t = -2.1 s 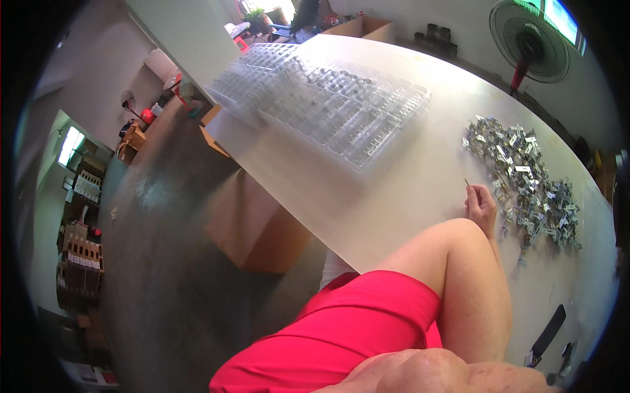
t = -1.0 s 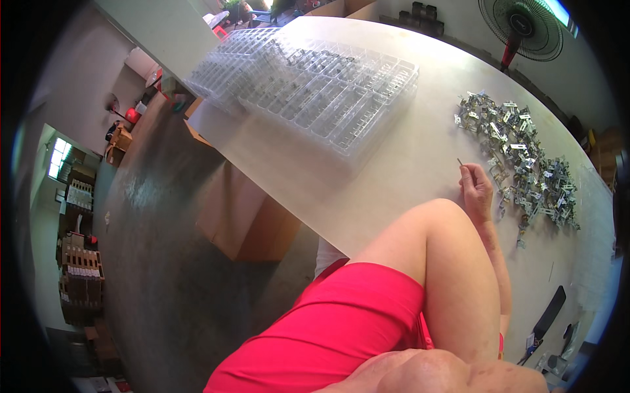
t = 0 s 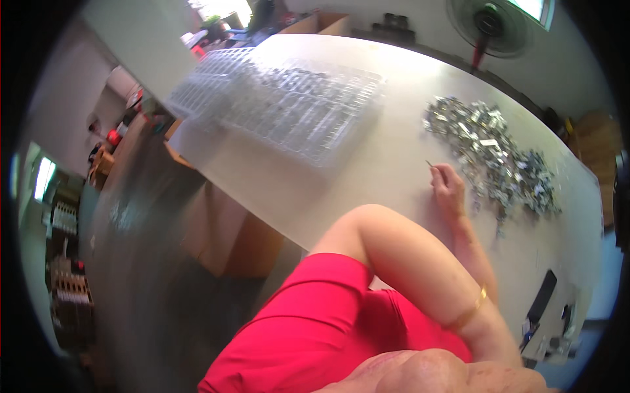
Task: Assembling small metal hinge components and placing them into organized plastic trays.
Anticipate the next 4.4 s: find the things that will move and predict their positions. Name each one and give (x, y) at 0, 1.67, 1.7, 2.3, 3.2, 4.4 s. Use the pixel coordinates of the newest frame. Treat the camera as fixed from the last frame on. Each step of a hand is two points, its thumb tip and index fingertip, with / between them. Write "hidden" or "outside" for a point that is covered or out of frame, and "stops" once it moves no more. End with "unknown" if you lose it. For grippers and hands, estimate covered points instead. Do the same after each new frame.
thin metal pin tool: (430, 165) hidden hidden hidden (421, 176) (434, 142)
small metal hinge: hidden hidden hidden (463, 157) (418, 143) (422, 141)
right hand: (430, 168)/(429, 169) (395, 171)/(398, 170) (393, 171)/(394, 170) (406, 169)/(403, 164) (426, 180)/(424, 181) (437, 148)/(434, 149)

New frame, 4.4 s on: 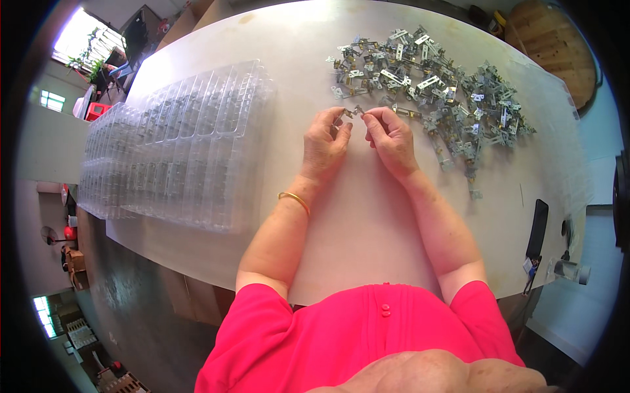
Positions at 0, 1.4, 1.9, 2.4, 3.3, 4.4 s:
thin metal pin tool: (360, 111) (360, 111) (363, 113) (370, 109) (383, 102) (350, 115)
small metal hinge: (345, 115) (343, 112) (352, 118) (371, 124) (360, 112) (341, 120)
left hand: (349, 124)/(344, 110) (344, 121)/(339, 109) (349, 127)/(348, 113) (360, 135)/(366, 124) (347, 131)/(344, 101) (337, 119)/(347, 125)
right hand: (366, 118)/(364, 120) (365, 119)/(364, 120) (369, 118)/(365, 118) (382, 111)/(376, 113) (384, 108)/(378, 109) (357, 123)/(356, 124)

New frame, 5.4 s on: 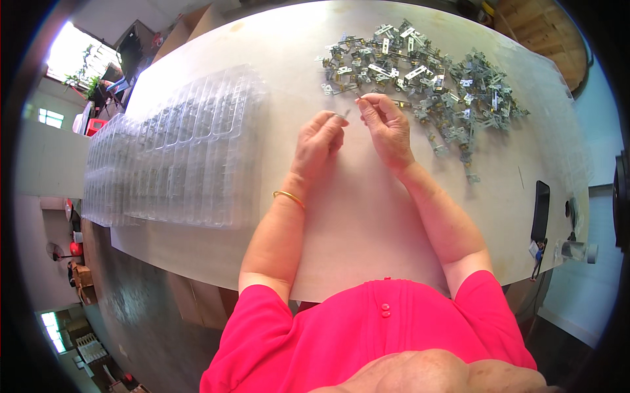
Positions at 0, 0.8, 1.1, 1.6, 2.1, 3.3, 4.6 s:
thin metal pin tool: (359, 98) (345, 110) (340, 111) (351, 105) (359, 97) (337, 120) (350, 110)
small metal hinge: (341, 118) (339, 119) (346, 122) (344, 117) (349, 115) (338, 110) (304, 82)
left hand: (337, 119)/(345, 126) (335, 118)/(343, 126) (345, 124)/(347, 129) (344, 123)/(341, 126) (342, 127)/(349, 116) (344, 126)/(334, 105) (304, 96)/(301, 94)
right hand: (358, 105)/(358, 104) (353, 116)/(351, 114) (360, 114)/(348, 114) (354, 106)/(350, 103) (363, 100)/(358, 99) (352, 124)/(350, 123) (357, 113)/(353, 112)

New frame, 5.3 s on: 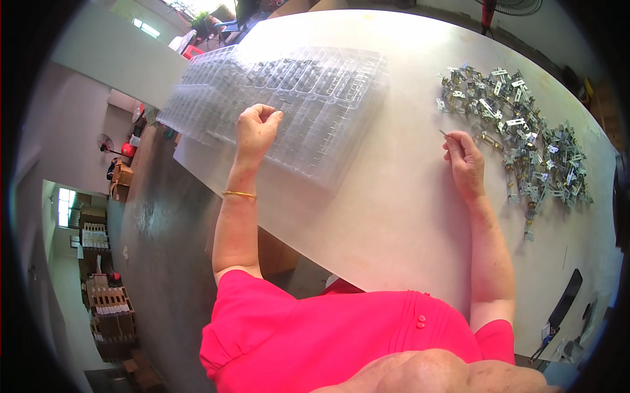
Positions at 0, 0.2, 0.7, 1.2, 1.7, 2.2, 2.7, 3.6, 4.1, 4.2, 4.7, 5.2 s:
thin metal pin tool: (443, 133) (443, 134) (442, 135) (464, 125) (468, 122) (474, 123) (473, 123) (472, 122) (450, 126) (449, 126) (442, 131) (439, 128)
small metal hinge: hidden hidden hidden hidden (439, 89) (436, 144) (440, 135) (444, 130) (433, 135) (429, 133) (431, 130) (437, 136)
left hand: (279, 112)/(274, 113) (279, 116)/(274, 116) (285, 119)/(279, 118) (415, 113)/(412, 107) (437, 107)/(437, 98) (423, 144)/(418, 134) (441, 141)/(434, 129) (438, 138)/(434, 138) (428, 128)/(434, 136) (426, 127)/(432, 135) (428, 128)/(426, 135) (433, 138)/(427, 141)
right hand: (448, 139)/(446, 137) (447, 140)/(445, 137) (446, 139)/(445, 137) (462, 133)/(459, 133) (468, 130)/(465, 130) (474, 130)/(469, 129) (473, 130)/(468, 130) (472, 130)/(468, 129) (453, 135)/(450, 134) (451, 136)/(449, 136) (447, 141)/(447, 137) (444, 142)/(443, 135)

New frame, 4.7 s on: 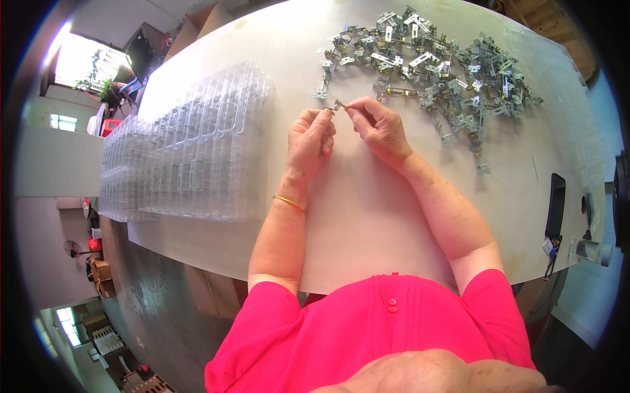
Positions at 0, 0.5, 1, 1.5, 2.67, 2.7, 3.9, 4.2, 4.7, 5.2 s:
thin metal pin tool: (343, 106) (337, 105) (353, 96) (342, 104) (352, 107) (351, 107) (343, 101) (337, 108) (335, 107) (350, 94)
small metal hinge: (331, 111) (340, 114) (345, 120) (328, 110) (338, 118) (338, 118) (321, 115) (329, 113) (336, 115) (341, 117)
left hand: (325, 111)/(328, 118) (336, 117)/(333, 123) (345, 121)/(342, 125) (319, 109)/(324, 115) (332, 115)/(332, 124) (331, 115)/(333, 123) (316, 108)/(330, 111) (323, 111)/(335, 116) (336, 116)/(339, 121) (340, 118)/(347, 123)
right hand: (351, 114)/(350, 110) (349, 117)/(345, 110) (356, 103)/(356, 102) (348, 112)/(349, 110) (360, 101)/(355, 107) (358, 104)/(354, 109) (349, 106)/(347, 107) (344, 112)/(344, 112) (348, 114)/(344, 107) (352, 102)/(352, 100)

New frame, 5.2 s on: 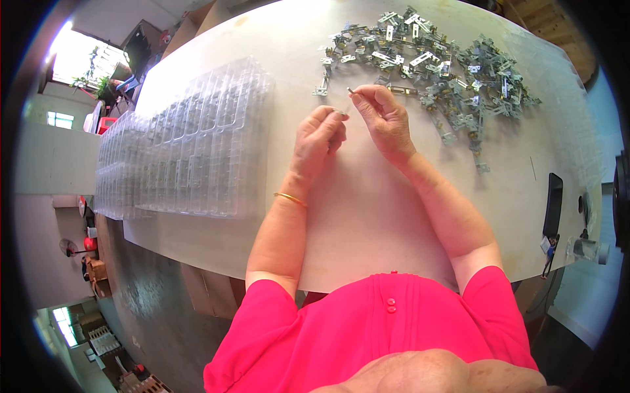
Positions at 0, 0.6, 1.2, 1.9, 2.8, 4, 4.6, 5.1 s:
thin metal pin tool: (350, 91) (339, 102) (337, 102) (344, 97) (344, 93) (358, 94) (359, 88) (349, 101)
small metal hinge: (341, 115) (326, 110) (342, 114) (343, 116) (334, 100) (355, 108) (352, 107) (235, 77)
left hand: (339, 115)/(346, 121) (319, 108)/(334, 112) (339, 117)/(341, 122) (347, 121)/(342, 124) (334, 114)/(337, 99) (348, 121)/(353, 107) (352, 117)/(344, 115) (231, 93)/(231, 95)
right hand: (352, 99)/(352, 98) (347, 108)/(346, 108) (353, 108)/(344, 105) (349, 102)/(345, 99) (357, 99)/(354, 95) (365, 95)/(359, 94) (366, 94)/(361, 92) (356, 103)/(354, 101)

